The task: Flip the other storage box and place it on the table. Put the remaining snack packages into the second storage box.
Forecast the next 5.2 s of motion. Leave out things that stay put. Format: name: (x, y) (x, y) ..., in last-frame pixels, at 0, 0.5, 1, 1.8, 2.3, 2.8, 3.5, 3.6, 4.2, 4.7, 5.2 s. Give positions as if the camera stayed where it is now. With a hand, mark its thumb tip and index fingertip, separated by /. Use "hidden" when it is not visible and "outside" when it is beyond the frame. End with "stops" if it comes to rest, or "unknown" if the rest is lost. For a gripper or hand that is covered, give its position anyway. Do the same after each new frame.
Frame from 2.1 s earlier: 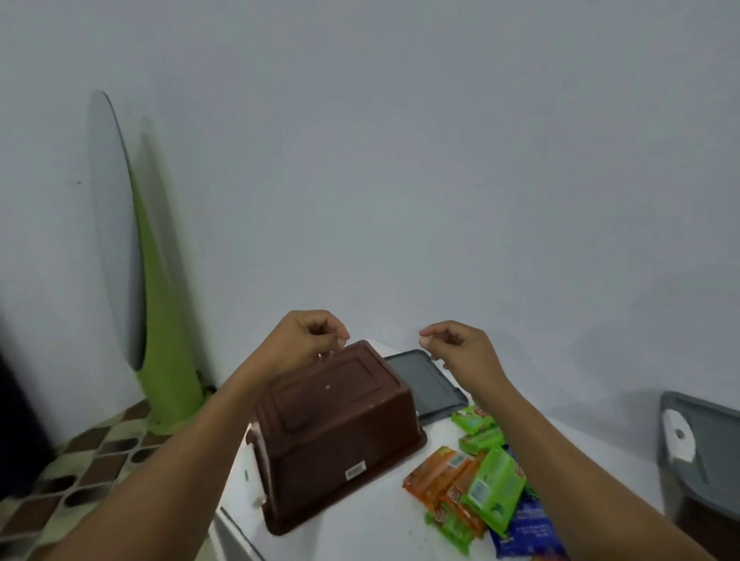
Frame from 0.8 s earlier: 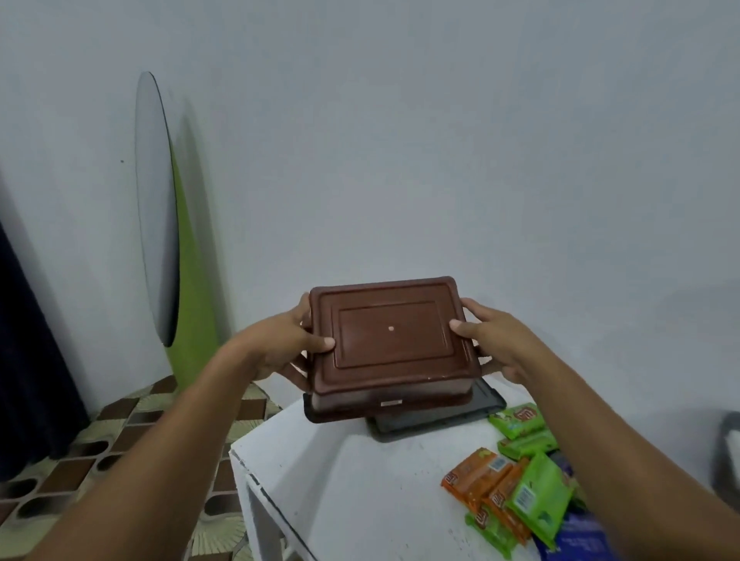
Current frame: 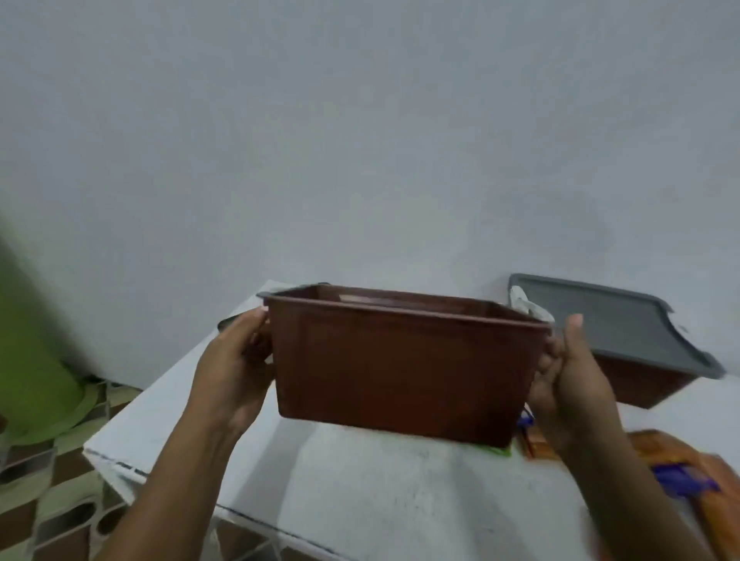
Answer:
brown open storage box: (405, 364) (526, 496) (505, 515) (489, 486) (499, 484) stops
orange snack package: (351, 380) (351, 380) (351, 380) (351, 380) (351, 380) (351, 380) (359, 371) (358, 372) (368, 324) (449, 409) (478, 483)
green snack package: (403, 367) (403, 367) (403, 367) (403, 367) (403, 367) (403, 367) (397, 374) (398, 373) (415, 315) (512, 404) (520, 490)
left hand: (268, 312)/(288, 312) (387, 413)/(397, 427) (392, 427)/(406, 449) (396, 409)/(402, 431) (367, 371)/(367, 376) (375, 358)/(375, 360) (370, 374)/(347, 369) (370, 376)/(347, 371) (384, 326)/(392, 315) (493, 408)/(485, 407) (476, 524)/(490, 461)
right hand: (572, 314)/(510, 329) (719, 477)/(702, 511) (680, 512)/(660, 535) (647, 491)/(618, 488) (603, 381)/(594, 382) (416, 354)/(402, 349) (409, 385)/(380, 359) (409, 385)/(382, 357) (429, 330)/(437, 313) (498, 420)/(494, 404) (527, 531)/(512, 465)

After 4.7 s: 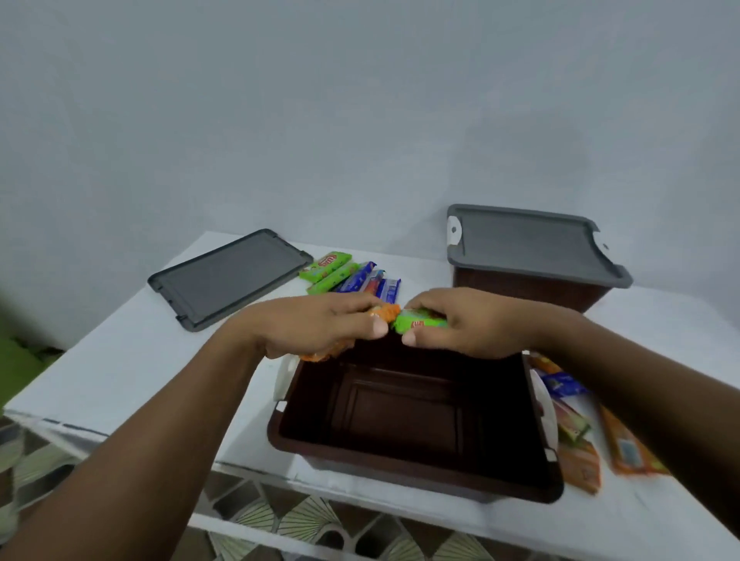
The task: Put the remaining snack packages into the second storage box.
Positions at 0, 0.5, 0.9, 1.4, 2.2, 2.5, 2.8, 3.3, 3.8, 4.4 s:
orange snack package: (353, 331) (400, 398) (393, 400) (384, 393) (381, 385) stops
green snack package: (421, 323) (439, 402) (431, 400) (433, 399) (447, 393) stops
green snack package: (334, 278) (334, 278) (334, 278) (334, 278) (334, 278) (334, 278) (334, 278) (339, 273) (323, 269) (324, 246)
blue snack package: (357, 278) (357, 278) (357, 278) (357, 278) (357, 278) (357, 278) (357, 278) (349, 281) (336, 276) (376, 236)
left hand: (390, 325)/(393, 327) (395, 434)/(413, 379) (386, 417)/(406, 369) (376, 423)/(361, 406) (397, 367)/(384, 371) (362, 278)/(361, 280) (330, 250)/(337, 249) (341, 279)/(333, 269) (328, 273)/(317, 273) (318, 242)/(324, 245)
right hand: (401, 337)/(406, 325) (439, 434)/(432, 380) (436, 431)/(424, 374) (438, 434)/(440, 388) (430, 400)/(433, 401) (395, 298)/(398, 300) (376, 256)/(369, 256) (363, 285)/(353, 274) (341, 274)/(342, 273) (381, 213)/(380, 229)

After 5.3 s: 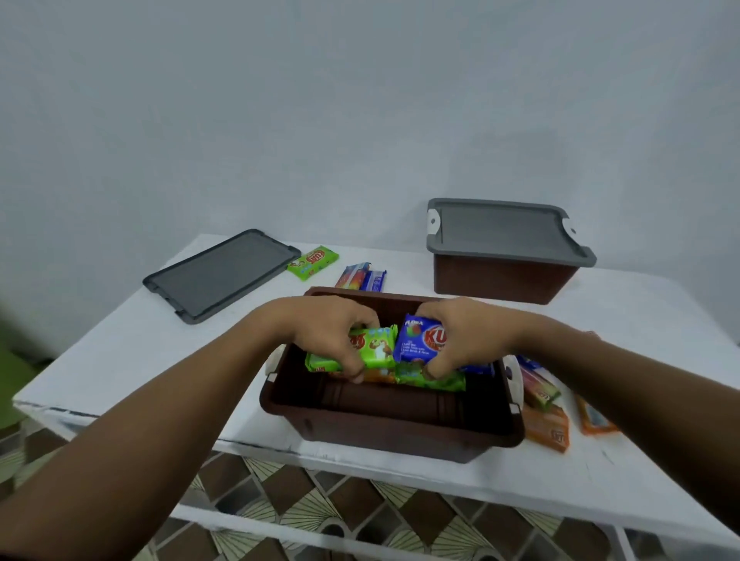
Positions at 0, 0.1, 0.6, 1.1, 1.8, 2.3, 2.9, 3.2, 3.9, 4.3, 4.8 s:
orange snack package: (370, 376) (370, 376) (370, 376) (370, 376) (363, 363) (358, 370) stops
green snack package: (353, 349) (351, 368) (361, 400) (356, 407) (344, 407) stops
blue snack package: (434, 342) (432, 366) (420, 403) (422, 412) (431, 415) stops
blue snack package: hidden hidden hidden hidden hidden hidden hidden hidden (372, 302) (370, 302) (360, 246)
blue snack package: (417, 304) (417, 304) (417, 304) (417, 304) (417, 304) (417, 304) (417, 304) (417, 304) (410, 305) (402, 306) (400, 267)
left hand: (360, 382)/(371, 347) (357, 401)/(373, 366) (356, 417)/(376, 394) (345, 391)/(364, 395) (342, 366)/(361, 353) (374, 306)/(379, 306) (374, 280)/(377, 278) (377, 282)/(380, 282) (361, 299)/(356, 297) (370, 300)/(363, 296) (367, 241)/(367, 239)
right hand: (424, 374)/(416, 333) (423, 398)/(413, 354) (421, 420)/(405, 390) (429, 413)/(412, 396) (436, 387)/(420, 360) (424, 313)/(413, 313) (425, 287)/(423, 287) (432, 292)/(426, 287) (411, 307)/(391, 306) (397, 311)/(391, 311) (397, 287)/(391, 255)

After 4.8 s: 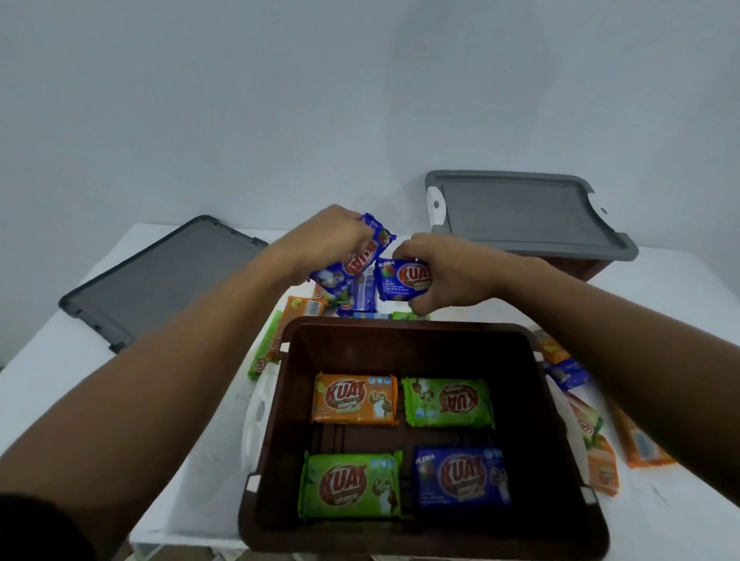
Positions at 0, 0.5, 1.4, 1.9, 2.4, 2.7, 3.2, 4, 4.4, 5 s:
blue snack package: (353, 257) (353, 331) (374, 404) (372, 396) stops
blue snack package: (406, 279) (446, 333) (438, 408) (433, 401) (435, 399) (442, 398) stops
left hand: (361, 248)/(362, 246) (393, 367)/(385, 302) (372, 431)/(397, 362) (356, 419)/(384, 370) (359, 430)/(366, 384) (372, 410)/(366, 400) (411, 295)/(407, 293) (338, 233)/(356, 237) (346, 278)/(331, 276) (346, 272)/(340, 273)
right hand: (405, 307)/(391, 261) (445, 372)/(434, 313) (447, 440)/(423, 369) (455, 426)/(414, 379) (457, 438)/(431, 384) (443, 418)/(439, 400) (423, 295)/(426, 295) (384, 243)/(374, 245) (359, 284)/(378, 280) (360, 276)/(364, 273)

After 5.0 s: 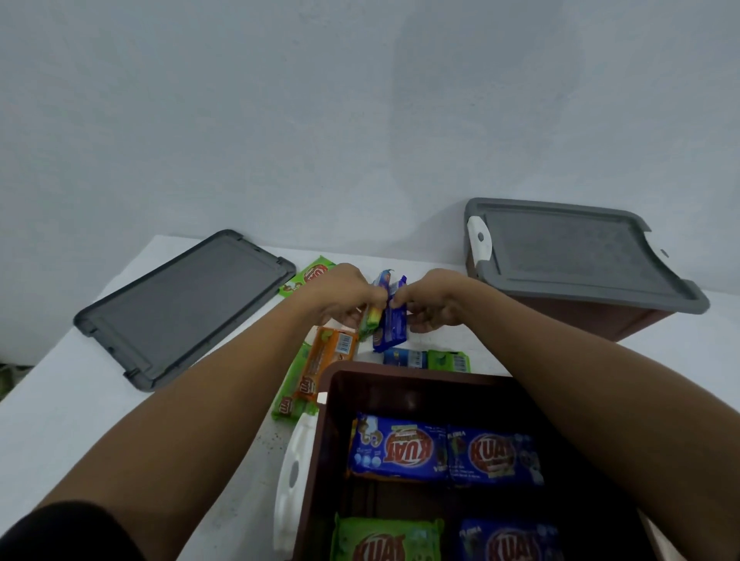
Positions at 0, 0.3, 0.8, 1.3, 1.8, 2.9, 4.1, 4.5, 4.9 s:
rainbow snack package: (375, 304) (371, 281) (436, 389) (416, 560) (407, 555) stops
blue snack package: (393, 316) (418, 289) (538, 383) outside (502, 551) outside stops
left hand: (381, 305)/(373, 305) (357, 280)/(373, 277) (459, 350)/(452, 346) (427, 535)/(435, 524) (418, 549)/(429, 512) (429, 510)/(435, 503) (325, 347)/(319, 350) (339, 350)/(318, 348) (328, 348)/(326, 326)
right hand: (395, 309)/(399, 306) (418, 281)/(407, 279) (538, 408)/(470, 346) outside/(478, 515) outside/(459, 504) outside/(467, 519) (392, 353)/(381, 342) (415, 359)/(396, 343) (408, 365)/(398, 347)

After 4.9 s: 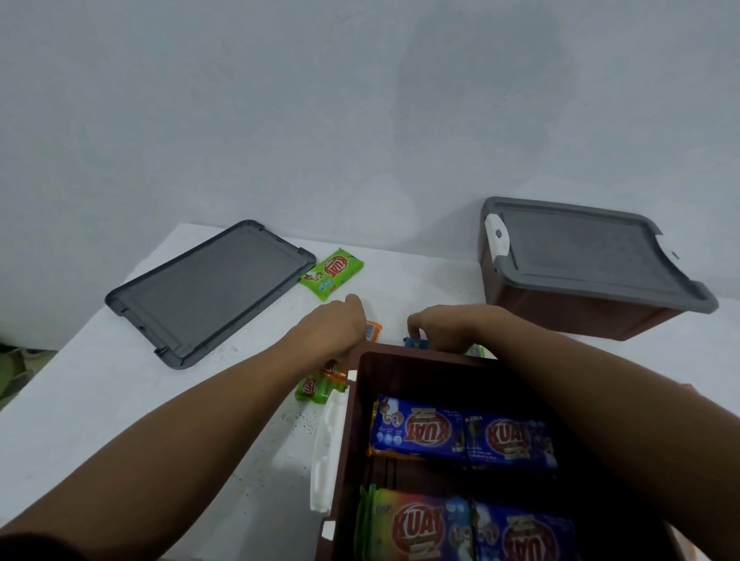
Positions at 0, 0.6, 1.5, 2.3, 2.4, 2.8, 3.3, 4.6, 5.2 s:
orange snack package: (355, 347) (346, 306) (423, 407) (433, 426) (432, 424) (446, 433) (438, 431) (422, 422) (422, 422)
rainbow snack package: (445, 346) (435, 306) (537, 425) (515, 450) (515, 451) (513, 440) (498, 432) (508, 435) (508, 435)
left hand: (349, 334)/(347, 314) (370, 291)/(366, 285) (449, 408)/(445, 401) (459, 425)/(464, 397) (459, 425)/(458, 393) (450, 450)/(446, 438) (418, 446)/(428, 450) (339, 258)/(340, 266) (322, 277)/(322, 277)
right hand: (425, 353)/(415, 337) (446, 310)/(436, 289) (559, 441)/(557, 419) (526, 488)/(513, 435) (524, 484)/(511, 433) (526, 479)/(510, 424) (518, 457)/(501, 430) (392, 308)/(394, 306) (345, 362)/(319, 344)

